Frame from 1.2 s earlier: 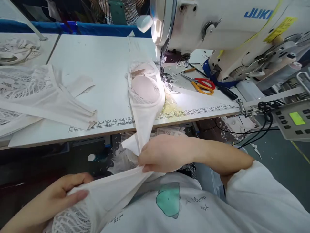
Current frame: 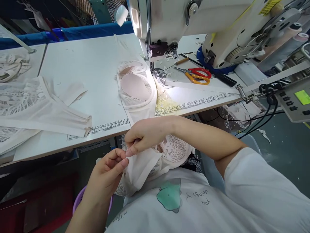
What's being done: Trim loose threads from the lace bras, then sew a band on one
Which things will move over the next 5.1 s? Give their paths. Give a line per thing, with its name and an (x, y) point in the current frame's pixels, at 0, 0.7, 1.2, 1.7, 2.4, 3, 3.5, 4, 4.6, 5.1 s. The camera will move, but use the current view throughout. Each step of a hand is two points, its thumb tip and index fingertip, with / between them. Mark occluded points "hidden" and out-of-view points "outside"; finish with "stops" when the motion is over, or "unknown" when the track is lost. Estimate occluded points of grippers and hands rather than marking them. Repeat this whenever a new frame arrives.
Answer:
scissors with red and orange handles: (195, 74) (195, 74) (195, 74) (199, 72) (147, 177) (144, 177) (165, 169) (172, 159) (203, 127) (204, 129)
pale lace bra: (148, 163) (151, 164) (140, 167) (129, 170) (116, 184) (114, 184) (143, 188) (161, 177) (160, 161) (165, 163)
right hand: (127, 156)/(141, 150) (130, 153)/(141, 150) (162, 91)/(162, 95) (198, 83)/(201, 78) (138, 199)/(147, 188) (130, 196)/(150, 182) (152, 185)/(163, 179) (168, 166)/(172, 163) (193, 134)/(192, 131) (201, 132)/(200, 131)

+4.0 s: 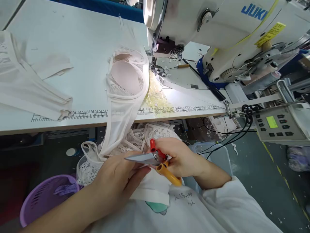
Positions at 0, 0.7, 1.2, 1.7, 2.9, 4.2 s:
scissors with red and orange handles: (157, 161) (191, 133) (193, 135) (153, 160) (172, 132) (167, 152)
pale lace bra: (143, 178) (144, 161) (150, 163) (139, 178) (153, 163) (137, 168)
left hand: (142, 167)/(148, 163) (126, 161)/(129, 160) (133, 164)/(137, 165) (129, 163)/(132, 166) (150, 144)/(149, 131) (145, 138)/(139, 147)
right hand: (152, 167)/(158, 165) (181, 138)/(180, 135) (189, 138)/(189, 136) (156, 166)/(161, 162) (157, 145)/(159, 138) (165, 171)/(170, 156)

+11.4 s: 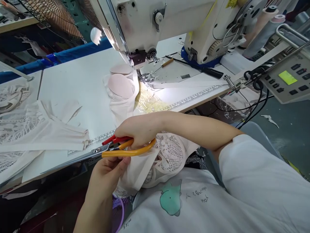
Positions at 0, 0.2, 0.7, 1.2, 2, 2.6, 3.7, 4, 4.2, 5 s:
scissors with red and orange handles: (114, 149) (113, 150) (135, 139) (157, 165) (155, 145) (153, 159) (153, 166) (157, 157) (155, 134) (192, 125)
pale lace bra: (145, 165) (145, 166) (135, 173) (133, 177) (136, 175) (137, 178) (135, 180) (137, 175) (145, 175) (150, 166)
left hand: (129, 157)/(129, 156) (129, 156)/(128, 149) (121, 161)/(121, 161) (117, 164)/(118, 164) (121, 167)/(121, 163) (123, 163)/(119, 162) (119, 163)/(116, 162) (122, 164)/(118, 164) (126, 164)/(120, 161) (133, 164)/(135, 161)
right hand: (131, 149)/(130, 142) (131, 149)/(129, 143) (132, 163)/(141, 145) (152, 187)/(165, 169) (143, 163)/(155, 153) (154, 170)/(157, 157) (152, 178)/(159, 162) (151, 168)/(161, 156) (145, 155)/(151, 139) (182, 131)/(182, 128)

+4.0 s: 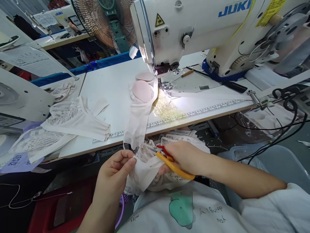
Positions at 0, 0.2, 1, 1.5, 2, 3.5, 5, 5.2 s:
scissors with red and orange handles: (167, 160) (169, 138) (206, 136) (164, 162) (172, 156) (172, 140) (182, 139) (189, 158)
pale lace bra: (148, 172) (154, 173) (160, 166) (158, 176) (149, 174) (152, 170) (147, 172) (142, 176)
left hand: (137, 158)/(133, 158) (140, 158)/(136, 155) (145, 160)/(146, 159) (157, 163)/(162, 164) unknown
right hand: (160, 168)/(171, 160) (158, 154)/(164, 141) (195, 139)/(195, 137) (172, 164)/(171, 159) (175, 164)/(177, 158) (160, 144)/(161, 140) (171, 153)/(180, 148) (174, 186)/(176, 165)

